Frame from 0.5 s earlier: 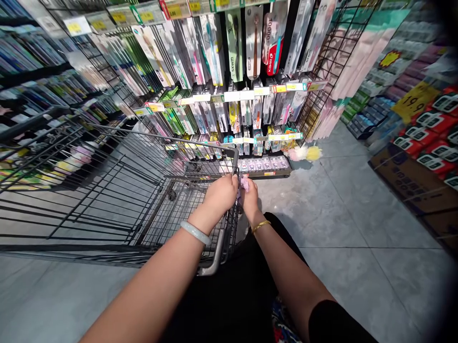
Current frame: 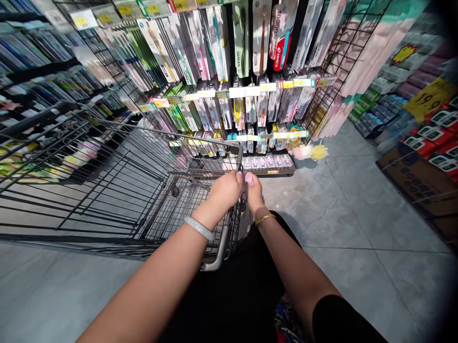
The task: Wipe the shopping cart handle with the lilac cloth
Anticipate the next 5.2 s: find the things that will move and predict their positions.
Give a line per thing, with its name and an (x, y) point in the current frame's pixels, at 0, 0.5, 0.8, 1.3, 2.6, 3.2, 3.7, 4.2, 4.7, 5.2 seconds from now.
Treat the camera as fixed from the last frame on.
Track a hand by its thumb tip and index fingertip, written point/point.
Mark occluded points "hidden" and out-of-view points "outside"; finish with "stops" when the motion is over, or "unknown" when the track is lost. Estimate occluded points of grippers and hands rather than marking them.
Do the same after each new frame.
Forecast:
lilac cloth: (248, 180) (247, 179) (245, 192) (244, 197) (248, 193) (239, 161) (225, 157) (217, 183) (202, 233) (214, 255)
dark grey wire shopping cart: (146, 185) (145, 184) (143, 185) (140, 185) (147, 185) (140, 182) (127, 185) (96, 202) (57, 231) (45, 255)
left hand: (240, 172)/(238, 180) (240, 172)/(238, 181) (240, 172)/(238, 180) (240, 172)/(238, 180) (240, 172)/(238, 181) (237, 174)/(237, 182) (235, 180)/(234, 185) (221, 229)/(216, 223) (201, 273)/(199, 270) (194, 285)/(194, 281)
right hand: (245, 177)/(244, 170) (244, 178)/(245, 171) (243, 194)/(243, 183) (244, 199)/(244, 189) (245, 188)/(247, 177) (246, 174)/(240, 156) (238, 166)/(220, 160) (230, 196)/(210, 195) (217, 238)/(195, 238) (222, 269)/(210, 251)

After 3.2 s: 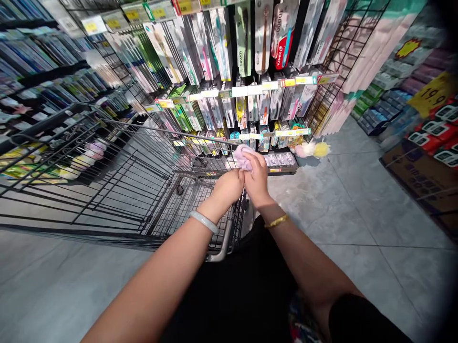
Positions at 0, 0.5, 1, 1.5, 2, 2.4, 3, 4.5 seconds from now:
lilac cloth: (243, 158) (230, 154) (223, 178) (211, 224) (222, 245) (222, 249) (232, 258) (198, 259)
dark grey wire shopping cart: (152, 178) (140, 181) (115, 195) (83, 220) (74, 240) (80, 234) (85, 231) (81, 239)
left hand: (242, 171)/(241, 178) (240, 176)/(239, 181) (228, 220)/(223, 216) (211, 260)/(208, 259) (205, 270)/(204, 269) (207, 269)/(205, 267) (210, 263)/(206, 265) (192, 263)/(192, 266)
right hand: (250, 170)/(244, 153) (242, 163)/(225, 157) (236, 190)/(217, 190) (225, 229)/(204, 228) (230, 259)/(219, 241) (225, 267)/(225, 246) (231, 266)/(233, 249) (206, 273)/(190, 262)

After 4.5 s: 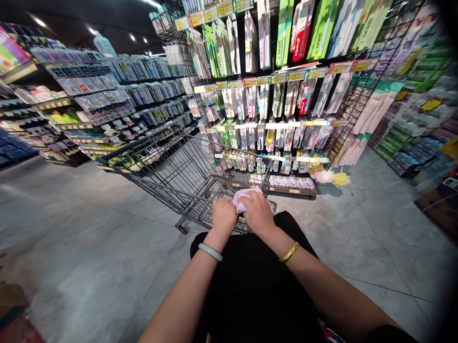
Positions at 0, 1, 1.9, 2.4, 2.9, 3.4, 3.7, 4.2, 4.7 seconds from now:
lilac cloth: (243, 199) (258, 187) (258, 190) (257, 192) (236, 195) (237, 200) (223, 201) stops
left hand: (238, 204)/(235, 210) (249, 192)/(244, 196) (227, 195)/(223, 200) (215, 196)/(211, 202) (217, 199)/(213, 205) (218, 199)/(214, 205) stops
right hand: (247, 207)/(239, 200) (263, 195)/(257, 189) (257, 197)/(251, 190) (258, 199)/(252, 191) (235, 201)/(233, 198) (239, 208)/(233, 195) (226, 208)/(221, 195) (228, 207)/(226, 195) (231, 205)/(224, 194)

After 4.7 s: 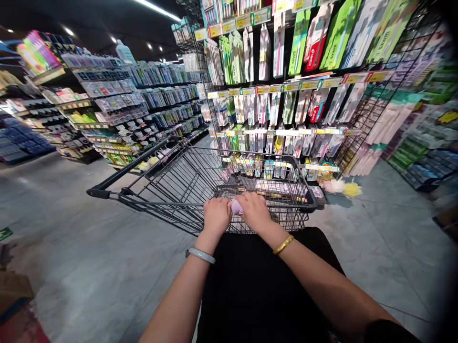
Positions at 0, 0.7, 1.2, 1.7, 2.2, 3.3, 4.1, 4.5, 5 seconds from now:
lilac cloth: (237, 206) (261, 207) (271, 207) (282, 208) (280, 209) (278, 212) (290, 215) (283, 214) (280, 203)
left hand: (232, 202)/(228, 208) (231, 202)/(227, 209) (259, 202)/(257, 208) (255, 202)/(252, 209) (248, 201)/(244, 210) (269, 206)/(265, 212) (260, 212)/(256, 219) (252, 216)/(250, 224) (291, 231)/(274, 234)
right hand: (243, 210)/(236, 198) (270, 214)/(259, 200) (274, 212)/(268, 199) (287, 212)/(277, 200) (285, 214)/(273, 203) (289, 216)/(274, 207) (295, 217)/(284, 206) (282, 216)/(275, 208) (285, 207)/(276, 199)

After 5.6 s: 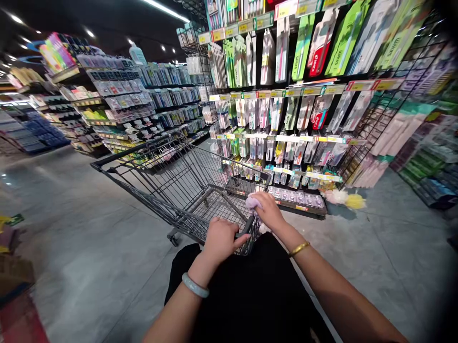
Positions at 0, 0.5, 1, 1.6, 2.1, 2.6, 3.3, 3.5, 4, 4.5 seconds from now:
lilac cloth: (253, 202) (246, 202) (246, 203) (250, 206) (251, 206) (255, 190) (257, 186) (259, 190) (260, 181) (256, 188)
dark grey wire shopping cart: (192, 190) (189, 188) (197, 179) (208, 171) (213, 173) stops
left hand: (249, 236)/(235, 238) (241, 220)/(234, 211) (246, 202)/(237, 213) (251, 193)/(245, 190) (257, 179)/(250, 186) stops
right hand: (257, 208)/(248, 200) (250, 212)/(250, 200) (249, 208)/(250, 196) (254, 207)/(253, 196) (256, 205)/(256, 194) (257, 194)/(258, 182) (258, 195)/(259, 181) (259, 197)/(259, 183) (260, 194)/(259, 179) (257, 197)/(259, 184)

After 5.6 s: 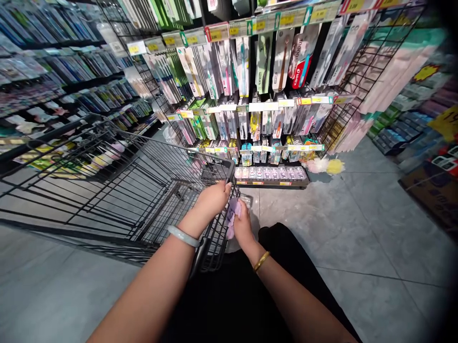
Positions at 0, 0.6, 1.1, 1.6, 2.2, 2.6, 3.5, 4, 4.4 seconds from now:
lilac cloth: (233, 214) (232, 205) (230, 207) (221, 217) (228, 238) (224, 235) (215, 246) (209, 261) (193, 257)
dark grey wire shopping cart: (147, 192) (143, 191) (141, 193) (128, 199) (116, 208) (114, 212) (96, 218) (90, 222) (82, 228)
left hand: (230, 184)/(225, 190) (230, 184)/(226, 191) (230, 183)/(226, 191) (214, 231)/(208, 218) (210, 235)/(205, 236) (210, 235)/(205, 238) (200, 253)/(195, 249) (191, 261)/(191, 269) (189, 267)/(190, 273)
right hand: (237, 215)/(237, 197) (234, 213)/(235, 194) (233, 216)/(234, 196) (227, 229)/(226, 207) (231, 243)/(230, 222) (228, 243)/(228, 224) (216, 257)/(220, 230) (212, 272)/(212, 244) (209, 266)/(186, 249)

